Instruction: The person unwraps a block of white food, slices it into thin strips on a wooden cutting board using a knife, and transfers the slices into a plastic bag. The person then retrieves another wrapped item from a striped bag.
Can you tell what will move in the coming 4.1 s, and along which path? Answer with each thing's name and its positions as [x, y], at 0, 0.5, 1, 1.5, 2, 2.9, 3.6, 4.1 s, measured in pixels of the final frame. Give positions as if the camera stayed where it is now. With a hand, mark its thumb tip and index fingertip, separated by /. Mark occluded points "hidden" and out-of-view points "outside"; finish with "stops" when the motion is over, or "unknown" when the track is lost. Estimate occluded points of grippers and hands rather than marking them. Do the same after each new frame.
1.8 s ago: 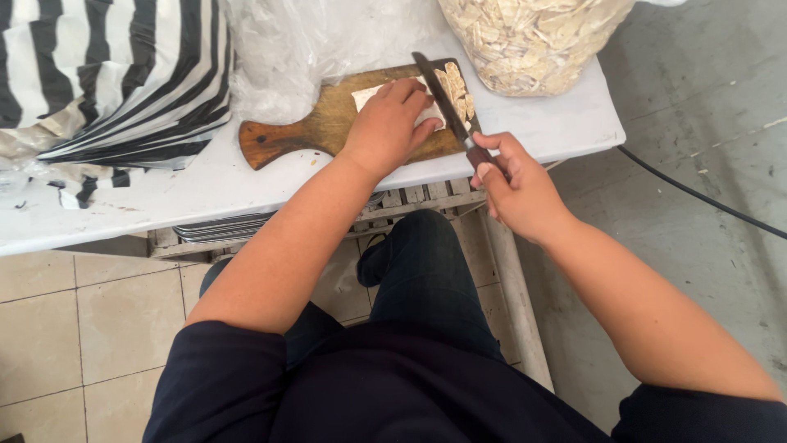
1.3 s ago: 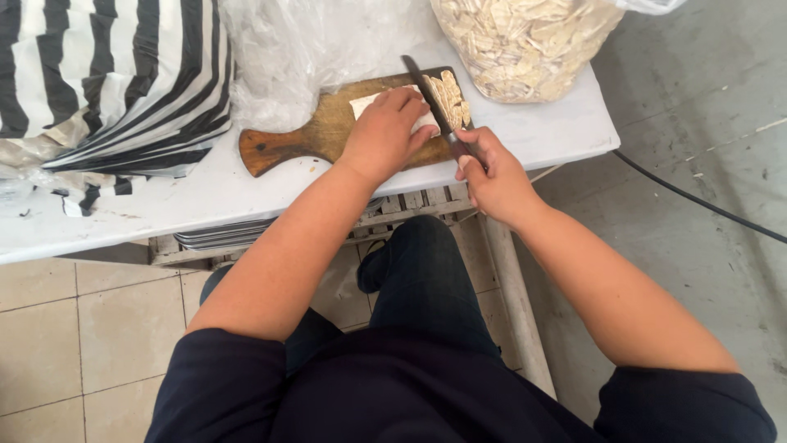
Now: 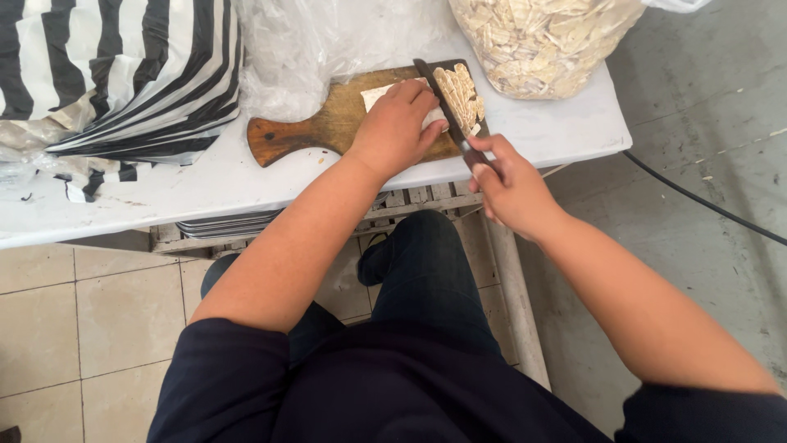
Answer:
right hand: [478, 173]/[470, 146] [486, 173]/[477, 144] [470, 157]/[465, 132] [482, 178]/[472, 150] [481, 165]/[473, 138] [481, 172]/[472, 143] [470, 155]/[463, 128] [469, 172]/[460, 145]

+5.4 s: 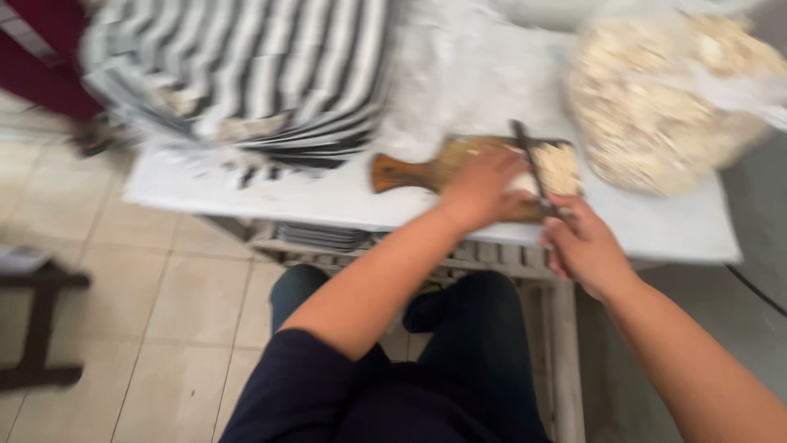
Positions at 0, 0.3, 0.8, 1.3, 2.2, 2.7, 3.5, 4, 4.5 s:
knife with dark blade and brown handle: [535, 175] [523, 172] [529, 168] [534, 184] [529, 175] [522, 182] [522, 189] [525, 173] [517, 179]
left hand: [524, 196]/[524, 166] [514, 194]/[518, 167] [510, 190]/[512, 164] stops
right hand: [549, 225]/[548, 200] [539, 217]/[536, 190] [541, 211]/[538, 181] [554, 235]/[547, 205] [551, 227]/[542, 198] [536, 233]/[529, 203] [542, 236]/[534, 211] [542, 220]/[534, 192] [530, 224]/[522, 198]

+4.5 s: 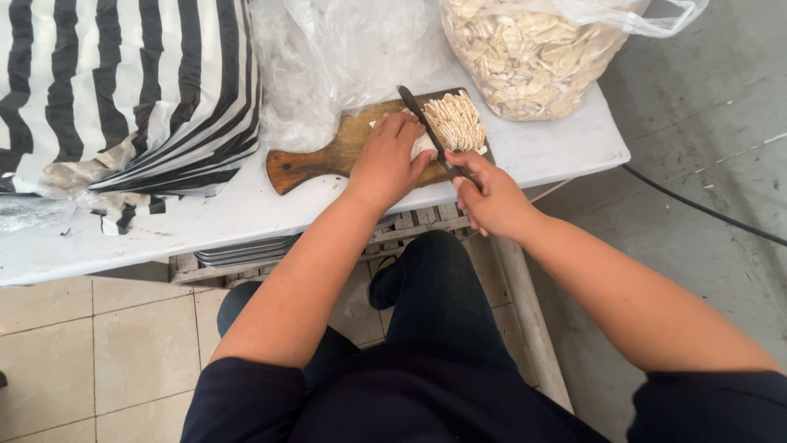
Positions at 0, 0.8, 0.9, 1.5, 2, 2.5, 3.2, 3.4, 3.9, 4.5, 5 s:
knife with dark blade and brown handle: [434, 140] [442, 146] [443, 144] [446, 153] [435, 146] [438, 134] [446, 148] [449, 152] [433, 130] [448, 151] [433, 133]
right hand: [457, 184]/[444, 158] [470, 193]/[455, 164] [473, 191]/[459, 163] [478, 204]/[462, 173] [464, 197]/[451, 168] [465, 175]/[452, 148] [482, 199]/[466, 169] [485, 203]/[470, 174] [460, 170]/[446, 145] [485, 199]/[467, 172] [461, 173]/[449, 147]

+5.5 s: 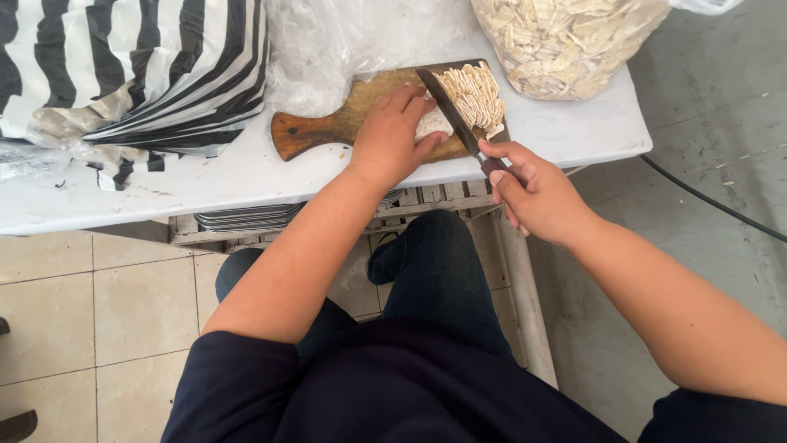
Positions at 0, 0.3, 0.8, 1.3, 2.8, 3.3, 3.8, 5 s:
knife with dark blade and brown handle: [457, 126] [447, 121] [454, 112] [446, 119] [450, 119] [440, 108] [448, 125] [432, 111]
right hand: [494, 177]/[478, 149] [476, 171]/[462, 142] [487, 162]/[472, 134] [475, 171]/[460, 142] [484, 170]/[470, 140] [466, 153]/[453, 125] [483, 176]/[467, 146] [458, 155]/[447, 129]

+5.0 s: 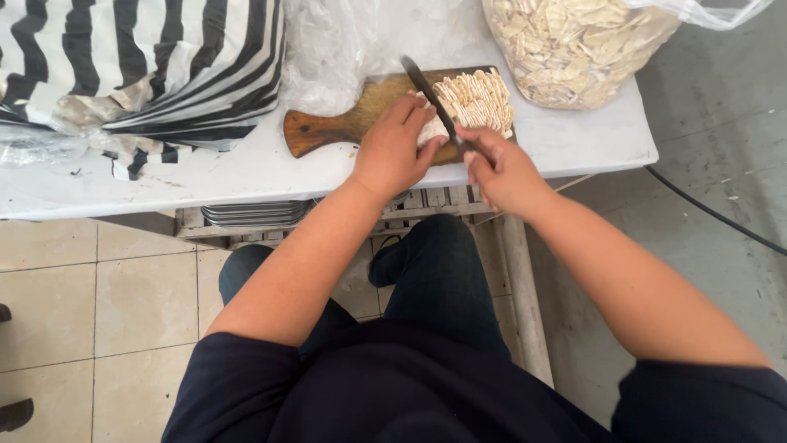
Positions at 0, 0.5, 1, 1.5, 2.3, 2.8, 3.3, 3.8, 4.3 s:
knife with dark blade and brown handle: [441, 113] [451, 127] [440, 107] [448, 126] [438, 118] [446, 119] [436, 122] [442, 120] [432, 116]
right hand: [467, 157]/[456, 131] [486, 178]/[470, 148] [465, 150]/[454, 123] [481, 178]/[466, 148] [465, 167]/[452, 138] [482, 173]/[467, 142] [462, 169]/[449, 143] [476, 173]/[460, 142] [461, 162]/[448, 135]

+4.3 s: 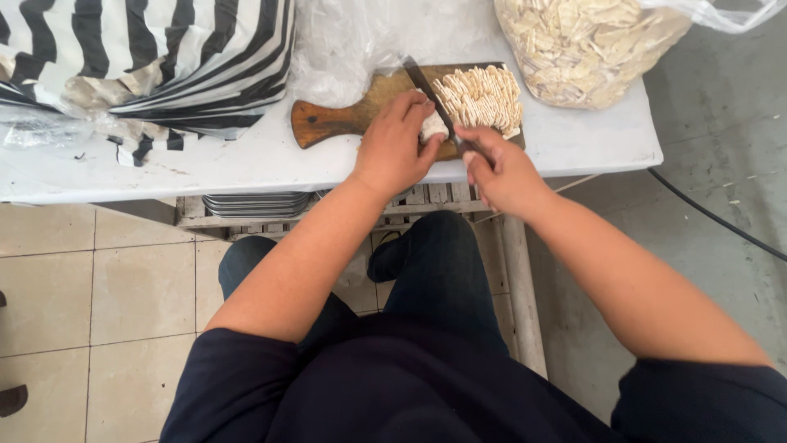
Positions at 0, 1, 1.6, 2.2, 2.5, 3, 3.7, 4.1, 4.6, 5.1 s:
right hand: [467, 159]/[455, 132] [466, 149]/[455, 121] [472, 172]/[459, 146] [481, 171]/[466, 140] [477, 181]/[463, 151] [470, 162]/[457, 134] [456, 154]/[443, 126] [472, 177]/[459, 148] [452, 157]/[441, 130] [470, 177]/[458, 147]

